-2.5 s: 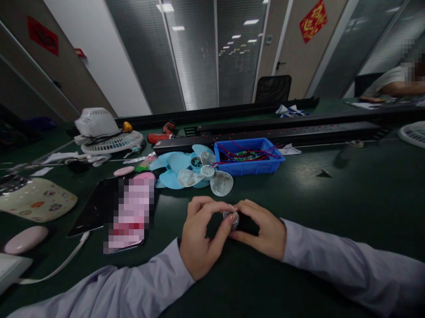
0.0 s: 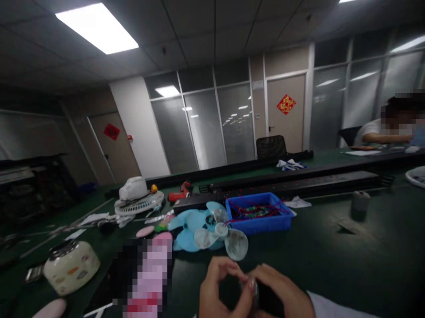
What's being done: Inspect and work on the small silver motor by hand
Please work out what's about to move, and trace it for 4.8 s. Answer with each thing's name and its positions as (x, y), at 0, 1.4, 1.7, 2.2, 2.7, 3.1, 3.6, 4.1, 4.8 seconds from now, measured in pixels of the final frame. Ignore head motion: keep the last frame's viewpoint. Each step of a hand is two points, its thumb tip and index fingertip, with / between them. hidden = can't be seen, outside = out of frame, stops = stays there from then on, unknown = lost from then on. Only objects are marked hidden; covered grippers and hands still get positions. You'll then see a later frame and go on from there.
tiny screw: hidden (230, 293) hidden hidden hidden hidden (219, 312) (244, 281) hidden
left hand: (248, 282)/(238, 274) (228, 299)/(219, 278) (241, 286)/(234, 274) (249, 288)/(247, 270) (248, 287)/(237, 262) (244, 279)/(239, 270) outside/(217, 297) (240, 286)/(230, 273) (245, 280)/(238, 270)

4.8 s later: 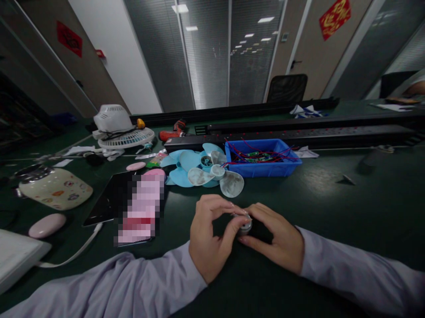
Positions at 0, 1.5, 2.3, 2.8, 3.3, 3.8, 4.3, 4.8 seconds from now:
left hand: (239, 217)/(235, 209) (243, 221)/(233, 203) (206, 235)/(198, 214) (215, 221)/(208, 205) (236, 217)/(242, 210) (240, 221)/(233, 204) (243, 220)/(232, 203) (197, 227)/(185, 216)

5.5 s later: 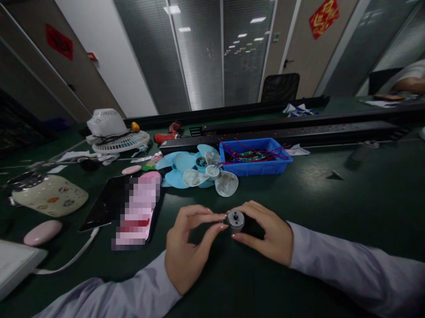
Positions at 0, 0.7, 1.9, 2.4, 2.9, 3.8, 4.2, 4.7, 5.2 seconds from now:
tiny screw: (226, 221) hidden (224, 213) (203, 234) (232, 216) hidden hidden hidden hidden
left hand: (216, 225)/(212, 215) (229, 220)/(230, 205) (214, 215)/(208, 209) (204, 237)/(197, 220) (225, 220)/(217, 210) (233, 220)/(228, 207) (230, 222)/(233, 209) (232, 216)/(231, 209) (199, 237)/(193, 220)

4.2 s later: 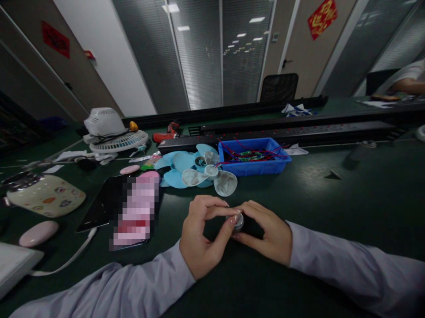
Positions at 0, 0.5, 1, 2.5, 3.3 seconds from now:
left hand: (230, 222)/(232, 209) (232, 216)/(231, 209) (198, 237)/(192, 220) (226, 215)/(231, 203) (234, 221)/(222, 201)

